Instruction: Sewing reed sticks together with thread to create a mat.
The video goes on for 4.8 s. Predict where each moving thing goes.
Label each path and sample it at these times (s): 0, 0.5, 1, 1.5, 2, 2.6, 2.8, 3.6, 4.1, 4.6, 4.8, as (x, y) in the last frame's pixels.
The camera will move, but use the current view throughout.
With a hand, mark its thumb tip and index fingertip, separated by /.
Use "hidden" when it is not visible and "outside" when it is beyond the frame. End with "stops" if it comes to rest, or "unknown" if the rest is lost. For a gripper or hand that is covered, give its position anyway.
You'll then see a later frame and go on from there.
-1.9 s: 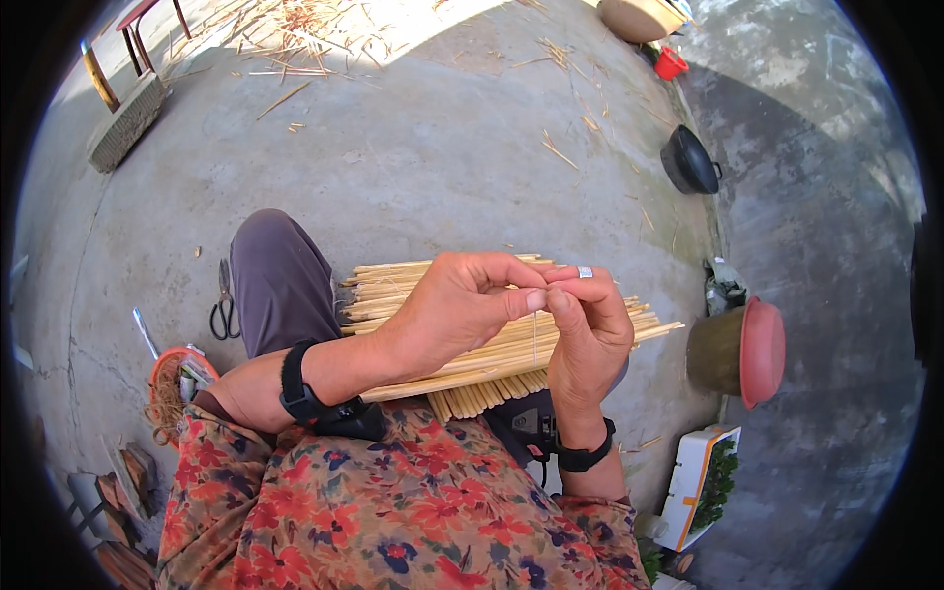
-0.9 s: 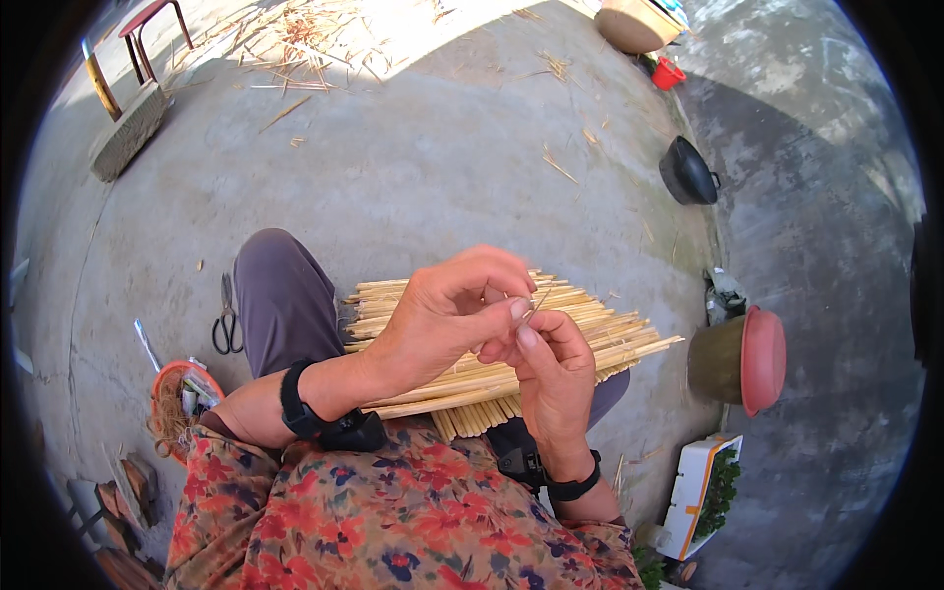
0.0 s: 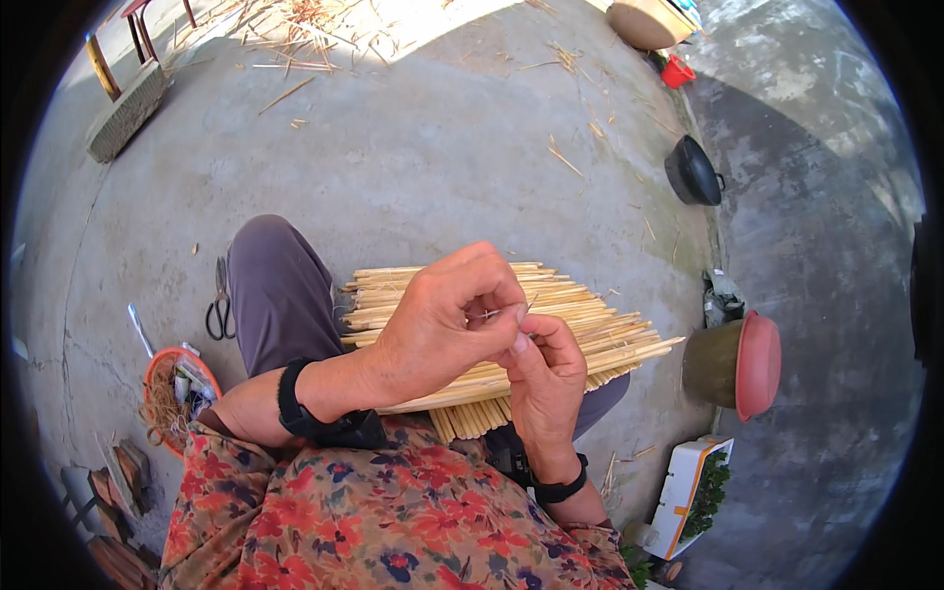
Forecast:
white thread: (490, 313) (491, 314) (487, 311) (481, 312) (486, 309) (509, 326) (508, 324) (531, 328) (532, 328) (529, 329) (541, 321)
metal sewing needle: (528, 307) (524, 312) (521, 316) (521, 313) (515, 321) (520, 312) (519, 314) (510, 362) stops
left hand: (511, 313)/(509, 313) (510, 314)/(509, 316) (513, 312)/(513, 312) (509, 308)/(511, 307) (510, 314)/(512, 306) (515, 313)/(516, 312) (515, 312)/(517, 313) (521, 333)/(525, 338) (522, 336)/(526, 340) (526, 345)/(533, 337) (535, 337)/(539, 335)

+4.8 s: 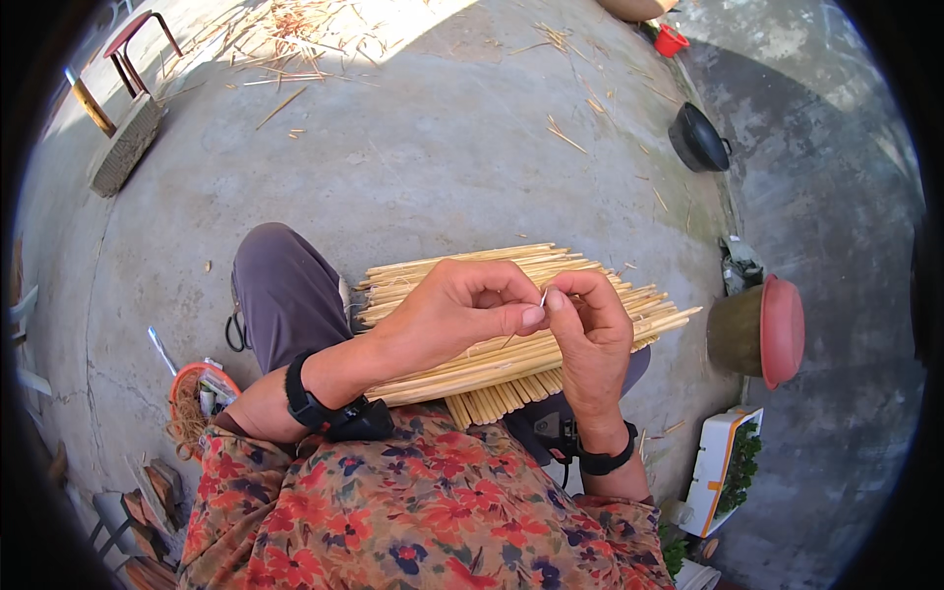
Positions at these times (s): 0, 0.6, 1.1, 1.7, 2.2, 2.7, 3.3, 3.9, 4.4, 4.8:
white thread: (543, 298) (494, 271) (533, 243) (558, 274) (551, 295) (546, 331) (535, 277) (531, 286) (550, 307) (555, 310)
metal sewing needle: (512, 338) (517, 284) (632, 275) (684, 353) (654, 387) hidden hidden hidden hidden hidden
left hand: (537, 314)/(542, 312) (506, 227)/(514, 234) (455, 202)/(455, 215) (466, 205)/(465, 213) (477, 213)/(476, 221) (530, 275)/(528, 285) (514, 264)/(514, 268) (526, 262)/(531, 264) (540, 306)/(542, 315) (543, 304)/(545, 311)
right hand: (555, 294)/(554, 281) (532, 305)/(534, 294) (655, 295)/(659, 287) (693, 369)/(696, 365) (665, 401)/(668, 398) (576, 317)/(584, 276) (548, 288)/(555, 284) (530, 335)/(539, 326) (562, 311)/(555, 293) (567, 309)/(566, 307)

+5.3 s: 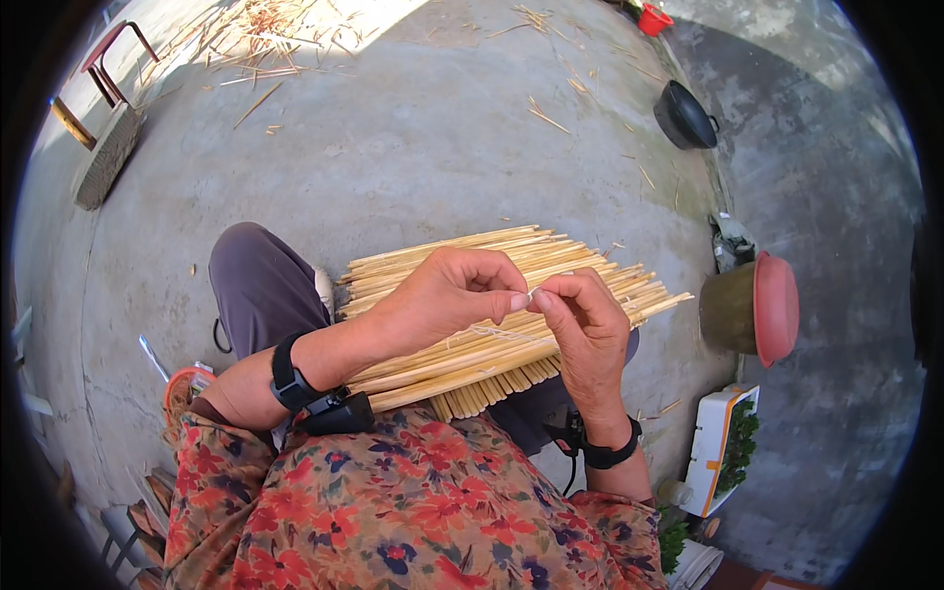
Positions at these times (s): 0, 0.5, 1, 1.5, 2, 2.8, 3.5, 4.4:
white thread: (531, 295) (532, 296) (535, 299) (532, 302) (535, 305) (660, 314) (701, 427) (520, 264)
left hand: (526, 300)/(527, 302) (526, 299)/(530, 304) (532, 306)/(533, 310) (524, 309)/(525, 314) (525, 311)/(530, 313) (585, 332)/(583, 343) (603, 418)/(590, 421) (333, 255)/(333, 250)
right hand: (539, 297)/(543, 292) (546, 303)/(538, 281) (539, 308)/(538, 297) (541, 303)/(536, 298) (538, 313)/(533, 288) (783, 303)/(776, 292) (826, 463)/(825, 460) (762, 281)/(753, 272)

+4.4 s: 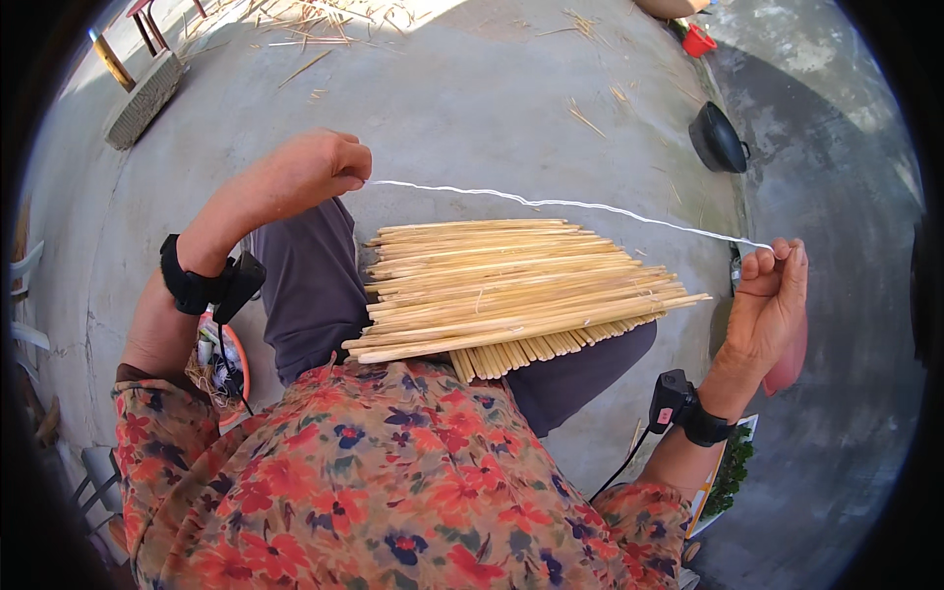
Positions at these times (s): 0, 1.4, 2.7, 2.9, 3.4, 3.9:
white thread: (561, 204) (517, 160) (532, 174) (539, 182) (539, 216) (534, 198)
left hand: (358, 187)/(359, 184) (480, 167)/(479, 173) (511, 176)/(520, 185) (515, 178)/(526, 181) (511, 216)/(518, 206) (508, 202)/(514, 192)
right hand: (802, 259)/(793, 249) (580, 165)/(568, 161) (536, 215)/(545, 200) (553, 195)/(552, 188) (548, 193)/(535, 195) (552, 203)/(552, 179)

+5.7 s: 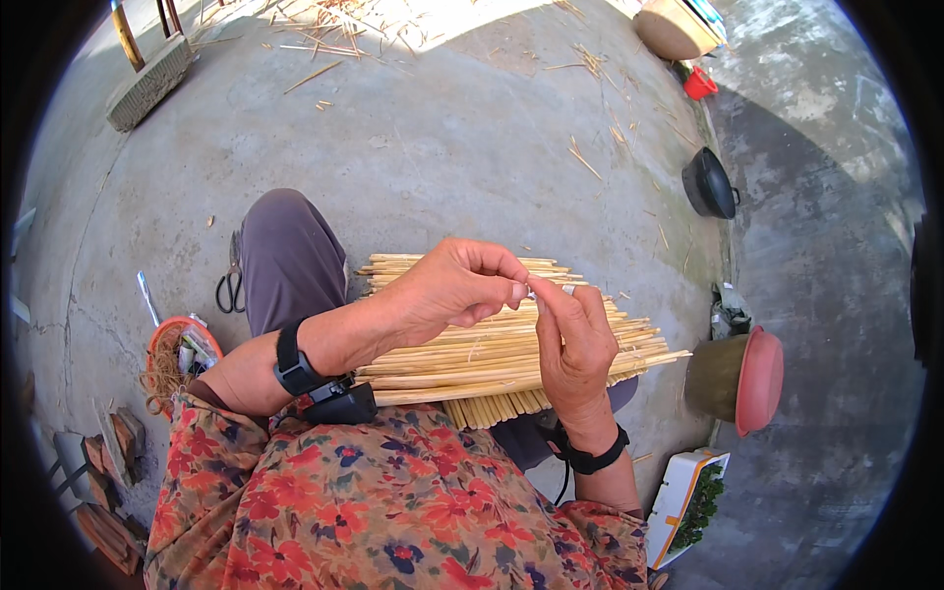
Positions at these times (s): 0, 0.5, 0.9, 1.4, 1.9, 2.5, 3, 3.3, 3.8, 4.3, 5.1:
white thread: (529, 294) (532, 306) (528, 310) (529, 313) (532, 312) (538, 310) (539, 308) (537, 311) (539, 302) (543, 302) (540, 294)
left hand: (521, 288)/(528, 289) (524, 301)/(527, 301) (520, 307)/(527, 306) (527, 312)/(527, 311) (527, 309)/(528, 309) (525, 307)/(528, 309) (523, 305)/(527, 307) (521, 302)/(525, 304) (523, 305)/(527, 310) (531, 301)/(534, 305) (525, 287)/(522, 288)
right hand: (547, 302)/(541, 279) (544, 298)/(542, 286) (535, 306)/(539, 299) (534, 310)/(538, 302) (537, 306)/(541, 296) (553, 299)/(556, 284) (557, 298)/(560, 283) (560, 301)/(565, 286) (563, 294)/(562, 277) stops

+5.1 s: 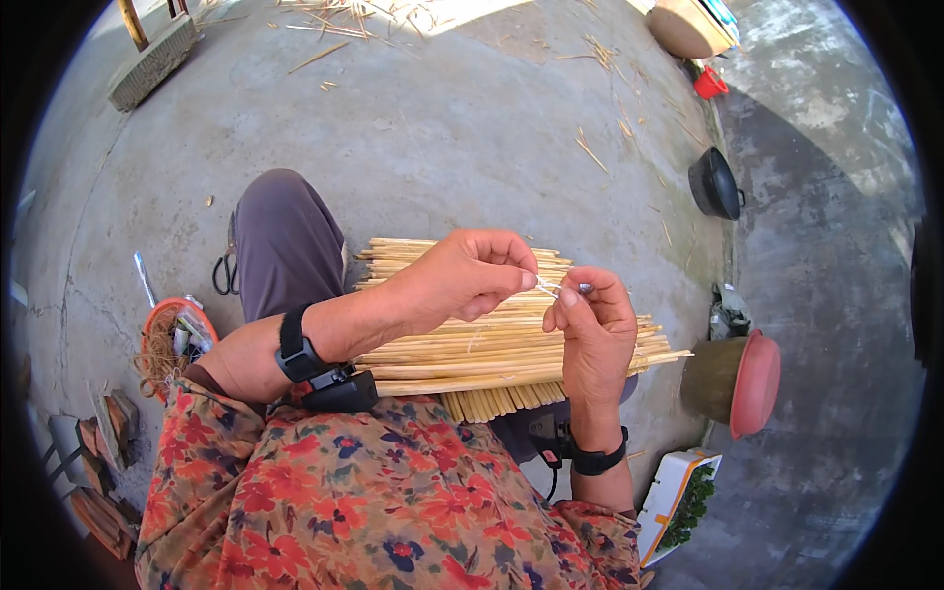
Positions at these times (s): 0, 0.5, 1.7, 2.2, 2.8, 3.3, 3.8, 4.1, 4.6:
white thread: (549, 288) (558, 281) (534, 281) (550, 291) (555, 291) (561, 292) (563, 271) (548, 271) (548, 273)
left hand: (534, 280)/(531, 281) (534, 273)/(536, 286) (498, 254)/(496, 266) (545, 297)/(550, 296) (543, 285)/(540, 291) (541, 284)/(541, 288) (539, 281)/(546, 276) (538, 277)/(545, 275) (538, 273)/(544, 274)
right hand: (562, 292)/(567, 273) (586, 277)/(595, 257) (569, 312)/(567, 309) (560, 298)/(566, 291) (572, 305)/(582, 279) (589, 299)/(582, 298) (551, 296)/(561, 286) (545, 294)/(553, 285) (561, 298)/(566, 285)

